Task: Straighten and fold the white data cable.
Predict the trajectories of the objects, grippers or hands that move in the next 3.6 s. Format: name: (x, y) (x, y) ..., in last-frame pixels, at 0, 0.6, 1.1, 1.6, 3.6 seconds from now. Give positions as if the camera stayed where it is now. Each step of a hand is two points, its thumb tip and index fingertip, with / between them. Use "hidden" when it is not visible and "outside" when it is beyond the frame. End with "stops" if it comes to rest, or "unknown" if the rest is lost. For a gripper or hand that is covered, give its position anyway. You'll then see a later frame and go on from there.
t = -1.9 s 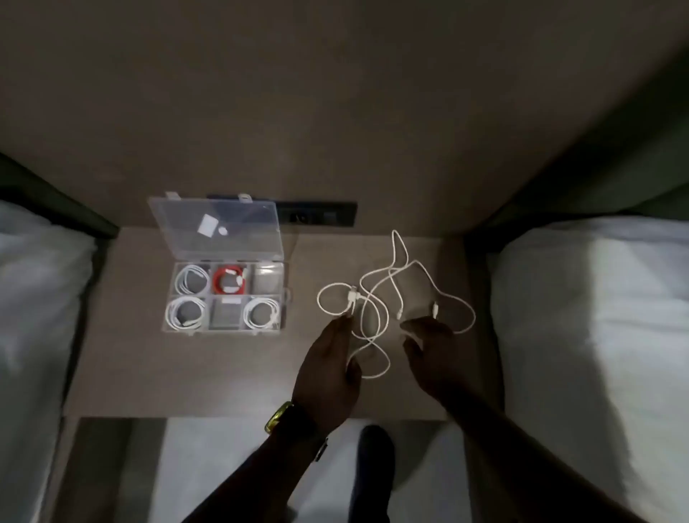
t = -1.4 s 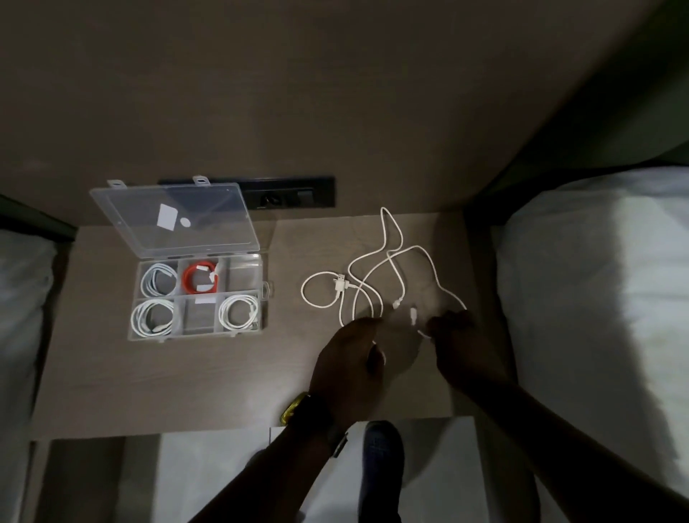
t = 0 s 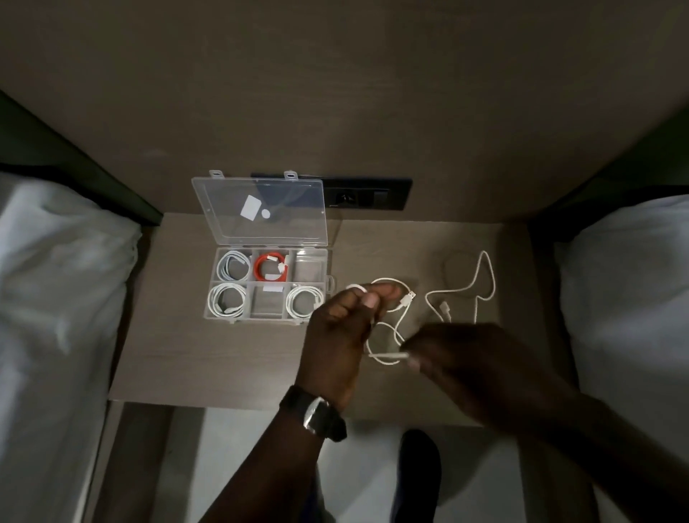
white data cable: (388, 354) (404, 313) (376, 294) (373, 303) (376, 275)
left hand: (378, 295)/(395, 288) (405, 304)/(430, 290) (337, 244)/(347, 230) (314, 235)/(324, 210) (362, 271)/(380, 298)
right hand: (409, 363)/(395, 358) (414, 261)/(412, 260) (397, 321)/(404, 340) (412, 340)/(430, 349) (482, 225)/(479, 225)

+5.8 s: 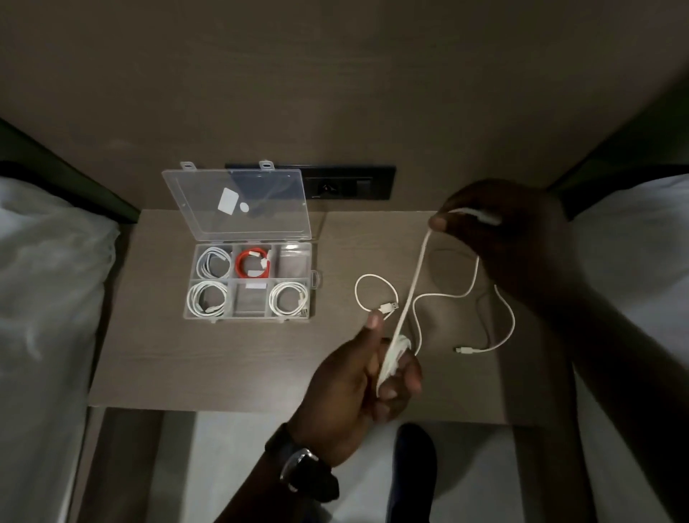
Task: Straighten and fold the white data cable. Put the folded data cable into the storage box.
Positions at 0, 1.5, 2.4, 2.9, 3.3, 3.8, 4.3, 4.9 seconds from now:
white data cable: (399, 334) (359, 334) (342, 331) (300, 319) (260, 295) (244, 294) (238, 299) (249, 295)
left hand: (386, 318)/(418, 382) (354, 300)/(365, 282) (346, 333)/(357, 331) (316, 321)/(322, 337) (263, 301)/(276, 307) (238, 300)/(251, 297) (228, 311)/(231, 291) (243, 310)/(242, 282)
right hand: (434, 209)/(445, 208) (377, 329)/(373, 312) (350, 342)/(352, 337) (319, 339)/(316, 328) (271, 310)/(270, 300) (254, 294)/(253, 283) (257, 287)/(251, 281) (262, 286)/(260, 272)

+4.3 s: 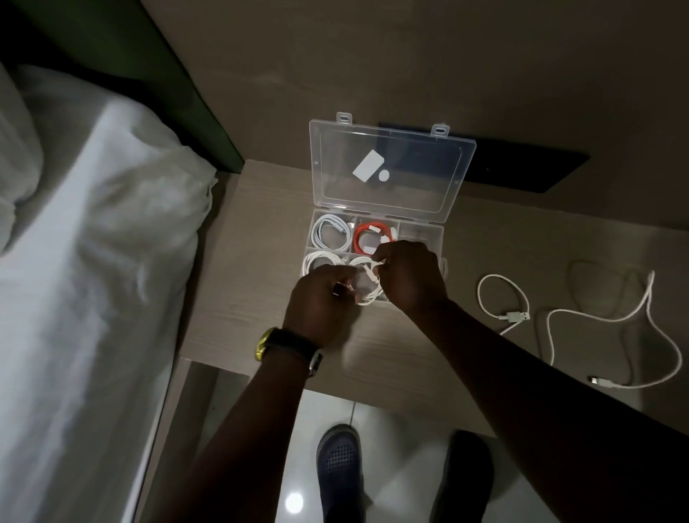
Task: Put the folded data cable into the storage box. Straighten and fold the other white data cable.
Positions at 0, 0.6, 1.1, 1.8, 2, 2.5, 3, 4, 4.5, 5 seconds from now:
white data cable: (576, 315) (576, 315) (576, 315) (576, 315) (576, 315) (577, 318) (570, 316) (597, 312) (530, 409) (519, 312)
left hand: (354, 291)/(358, 270) (364, 292)/(364, 261) (362, 274)/(366, 271) (351, 281)/(364, 254) (354, 280)/(362, 254) (424, 302)/(434, 297) (506, 333)/(505, 316) (562, 409)/(577, 431) (480, 277)/(496, 258) (535, 323)/(580, 337)
right hand: (381, 269)/(374, 260) (385, 268)/(383, 252) (386, 284)/(384, 260) (385, 271)/(383, 257) (397, 271)/(394, 263) (524, 326)/(539, 320) (503, 339)/(514, 339) (672, 296)/(667, 324) (541, 434)/(521, 424) (558, 279)/(544, 284)

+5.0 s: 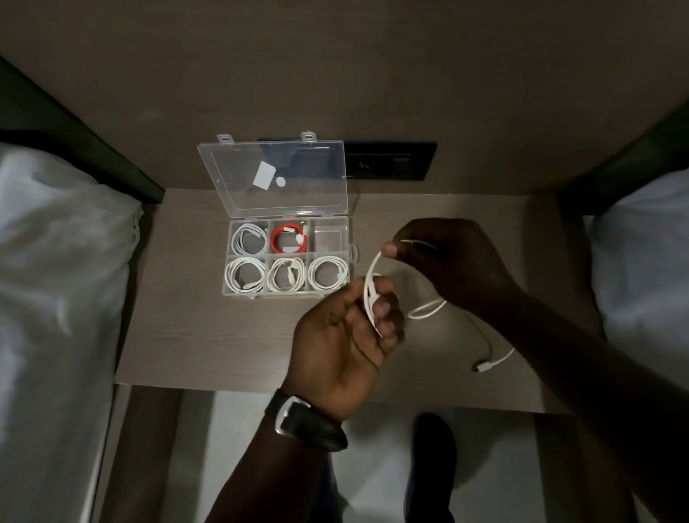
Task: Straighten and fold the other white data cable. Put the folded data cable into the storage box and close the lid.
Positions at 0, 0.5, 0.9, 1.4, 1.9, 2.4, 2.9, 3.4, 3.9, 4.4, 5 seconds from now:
white data cable: (382, 280) (381, 302) (369, 282) (398, 268) (315, 276) (343, 277) (376, 313) (337, 294) (320, 231) (329, 232) (331, 227)
left hand: (368, 283)/(393, 286) (369, 278)/(378, 288) (346, 261)/(355, 251) (381, 281)/(403, 301) (308, 249)/(320, 239) (321, 250)/(330, 251) (367, 289)/(387, 319) (340, 283)/(351, 290) (318, 227)/(322, 224) (328, 241)/(328, 222) (325, 219)/(327, 216)
right hand: (385, 244)/(388, 251) (394, 314)/(380, 310) (379, 284)/(389, 297) (408, 253)/(400, 255) (366, 378)/(366, 383) (375, 292)/(366, 295) (379, 302)/(375, 290) (342, 269)/(338, 264) (321, 213)/(316, 214) (336, 216)/(339, 218) (335, 228)/(342, 228)

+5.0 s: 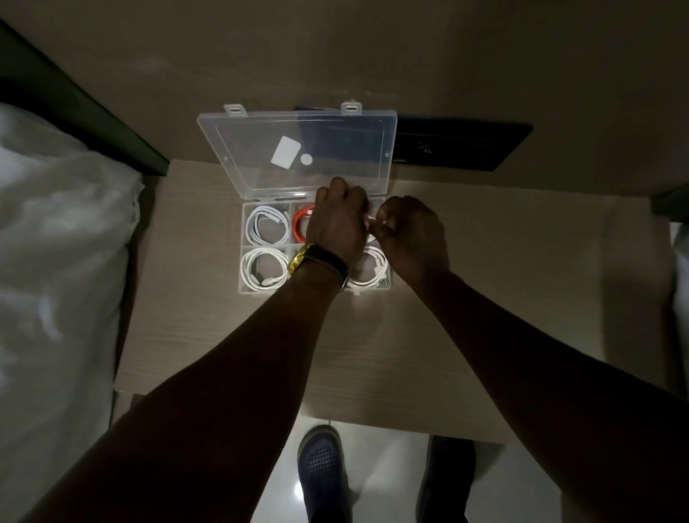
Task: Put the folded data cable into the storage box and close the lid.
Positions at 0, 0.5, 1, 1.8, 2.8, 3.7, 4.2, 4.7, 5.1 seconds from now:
white data cable: (368, 224) (359, 224) (360, 221) (363, 221) (361, 228) (345, 233) stops
clear plastic storage box: (312, 226) (312, 226) (312, 226) (312, 226) (312, 226) (310, 232) (309, 252) (315, 250) (316, 249)
left hand: (358, 211)/(360, 207) (338, 235)/(354, 223) (347, 227)/(351, 208) (346, 223)/(347, 221) (350, 210)/(352, 208) (178, 164)/(157, 138) (235, 250)/(226, 232) (273, 298)/(252, 255) (272, 298)/(252, 247)
right hand: (371, 223)/(380, 224) (369, 226)/(382, 225) (370, 226)/(377, 222) (378, 217)/(379, 220) (388, 225)/(384, 233) (394, 140)/(394, 143) (373, 252)/(387, 238) (364, 289)/(376, 256) (348, 303)/(370, 248)

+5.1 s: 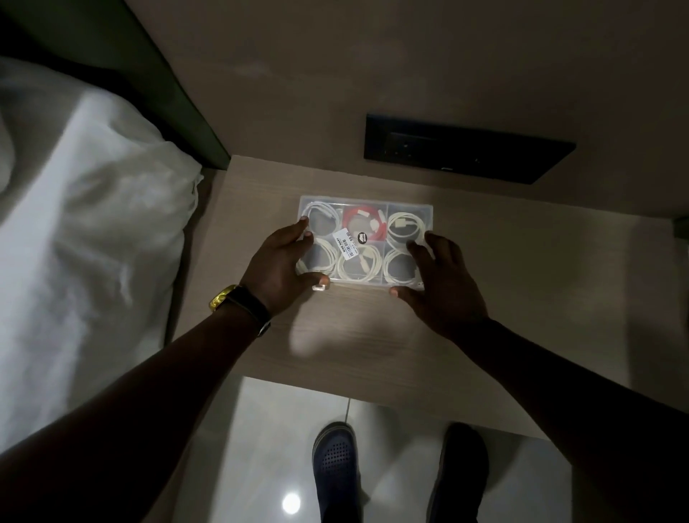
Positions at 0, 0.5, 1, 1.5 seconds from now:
clear plastic storage box: (364, 243) (365, 242) (365, 241) (373, 212)
left hand: (323, 282)/(308, 235) (321, 287)/(308, 232) (324, 288)/(309, 231) (306, 225)/(312, 213)
right hand: (392, 293)/(414, 244) (394, 288)/(419, 243) (394, 295)/(415, 241) (434, 231)/(442, 217)

